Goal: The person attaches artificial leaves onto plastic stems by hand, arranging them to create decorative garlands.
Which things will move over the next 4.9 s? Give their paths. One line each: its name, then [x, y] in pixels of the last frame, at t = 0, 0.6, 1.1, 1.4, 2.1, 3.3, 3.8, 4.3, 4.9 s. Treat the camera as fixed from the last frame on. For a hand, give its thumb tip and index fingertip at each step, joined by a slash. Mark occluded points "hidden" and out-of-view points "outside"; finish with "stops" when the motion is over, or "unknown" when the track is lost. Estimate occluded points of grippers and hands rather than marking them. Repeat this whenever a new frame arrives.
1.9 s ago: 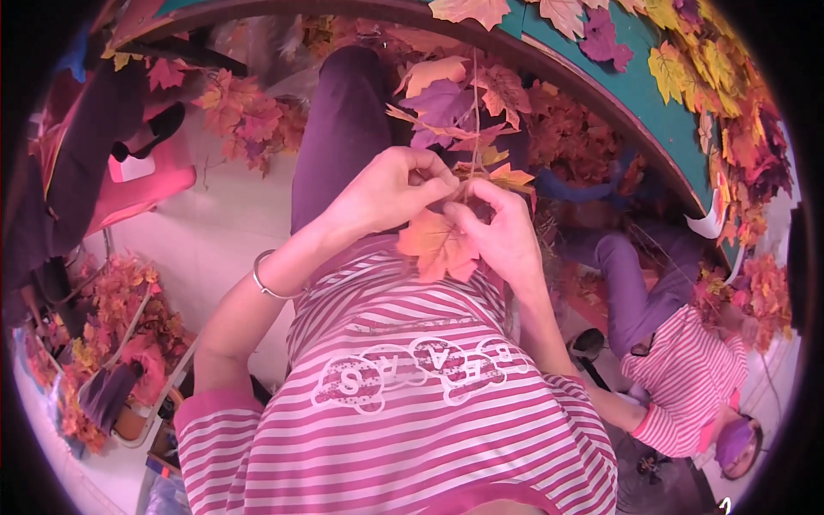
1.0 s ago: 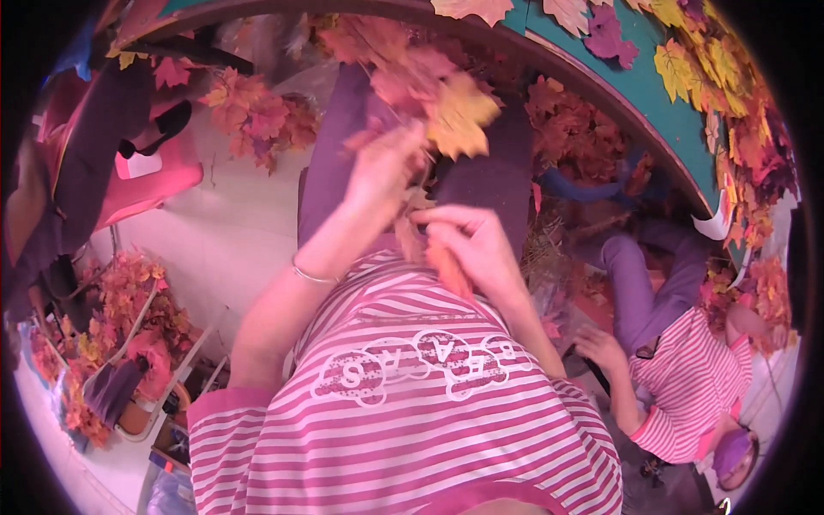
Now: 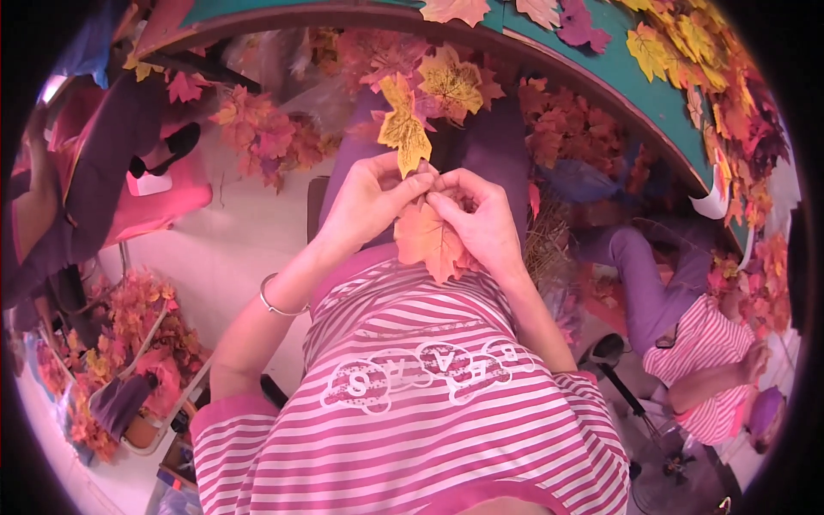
autumn leaf garland on brown stem: [418, 103] [353, 98] [331, 100] [322, 96] [360, 92] [360, 89] [358, 99] [360, 89] [362, 84]
speckled orange leaf sprig: [431, 239] [430, 250] [428, 205] [433, 209] [433, 209] [419, 174] [407, 167] stops
large orange maple leaf: hidden hidden hidden [497, 206] [494, 157] hidden hidden hidden hidden
left hand: [429, 179]/[431, 173] [375, 138]/[381, 137] [350, 150]/[352, 141] [329, 145]/[331, 137] [382, 154]/[391, 139] [363, 153]/[376, 151] [338, 177]/[353, 177] [379, 149]/[384, 111] [377, 113]/[393, 108]
right hand: [435, 195]/[435, 195] [439, 212]/[443, 215] [456, 217]/[472, 161] [508, 203]/[520, 159] [543, 165]/[551, 162] [409, 171]/[412, 156] [380, 156]/[363, 123] [399, 152]/[388, 141] [406, 225]/[383, 204]

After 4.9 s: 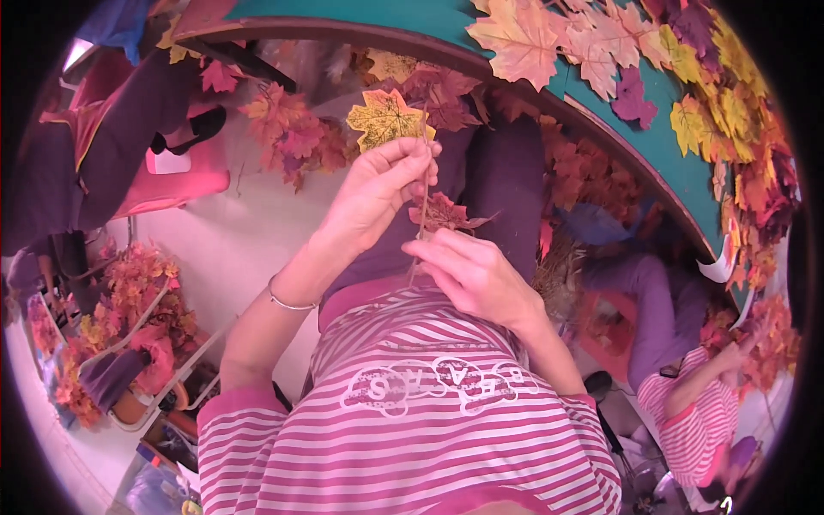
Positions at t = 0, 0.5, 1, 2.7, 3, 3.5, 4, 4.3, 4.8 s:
autumn leaf garland on brown stem: [412, 118] [413, 122] [408, 120] [361, 110] [372, 110] [375, 105] [417, 113] [449, 117] [480, 125]
speckled orange leaf sprig: [444, 219] [456, 242] [450, 234] [401, 152] [415, 146] [425, 154] [466, 178] [492, 194] [533, 189]
small pink-orange leaf sprig: hidden hidden hidden [467, 233] [464, 198] [470, 185] [450, 343] [466, 417] [509, 311]
left hand: [423, 152]/[438, 147] [447, 156]/[446, 161] [451, 162]/[445, 163] [347, 166]/[353, 160] [358, 163]/[360, 148] [368, 172]/[370, 154] [420, 176]/[423, 162] [445, 194]/[452, 181] [467, 209]/[470, 194]
right hand: [434, 265]/[417, 245] [468, 192]/[466, 177] [468, 189]/[472, 177] [619, 67]/[636, 53] [468, 191]/[475, 158] [463, 197]/[466, 190] [479, 365]/[497, 352] [526, 446]/[532, 426] [487, 261]/[507, 250]

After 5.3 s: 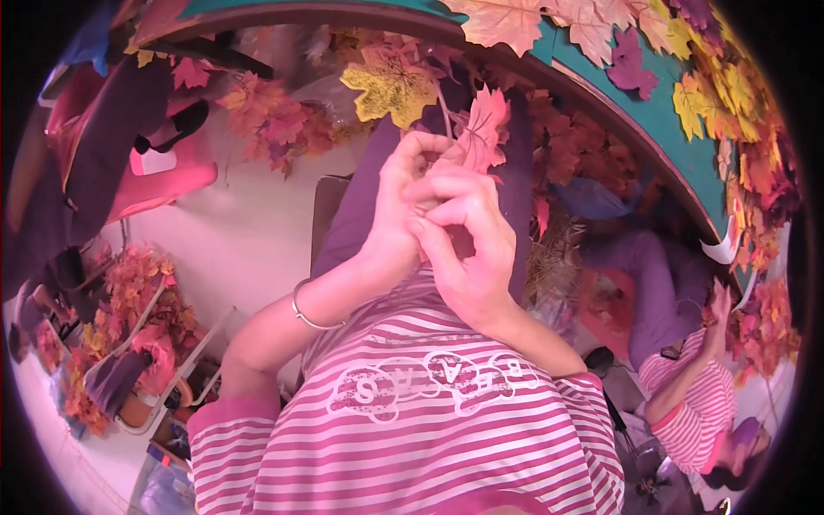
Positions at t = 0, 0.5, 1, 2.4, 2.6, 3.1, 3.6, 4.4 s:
autumn leaf garland on brown stem: [425, 100] [441, 111] [443, 113] [374, 105] [413, 112] [443, 115] [440, 111] [435, 113]
speckled orange leaf sprig: [479, 133] [503, 131] [461, 134] [377, 122] [435, 129] [486, 143] stops
small pink-orange leaf sprig: [492, 253] [489, 213] [485, 225] [501, 138] [519, 182] [484, 290] [477, 267] [472, 268]
left hand: [455, 168]/[454, 150] [458, 172]/[462, 169] [444, 174]/[460, 155] [365, 167]/[371, 151] [409, 166]/[424, 160] [473, 179]/[464, 181] [477, 171]/[466, 175] [469, 174]/[456, 174]
right hand: [415, 216]/[434, 217] [484, 174]/[487, 166] [492, 183]/[502, 178] [493, 162]/[498, 155] [529, 211]/[536, 203] [487, 246]/[494, 245] [479, 224]/[490, 210] [478, 221]/[486, 202]

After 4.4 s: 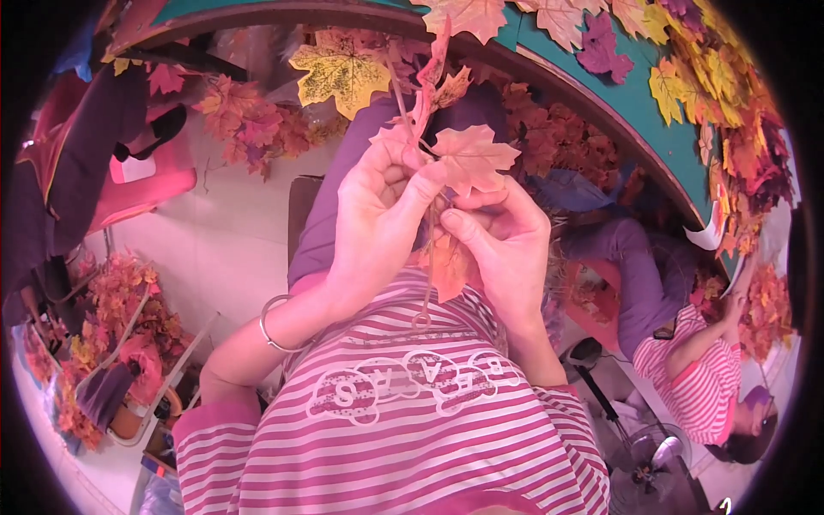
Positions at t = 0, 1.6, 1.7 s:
speckled orange leaf sprig: [451, 131] [464, 151] [464, 152]
left hand: [438, 166]/[425, 167] [448, 192]/[434, 186] [450, 192]/[435, 187]

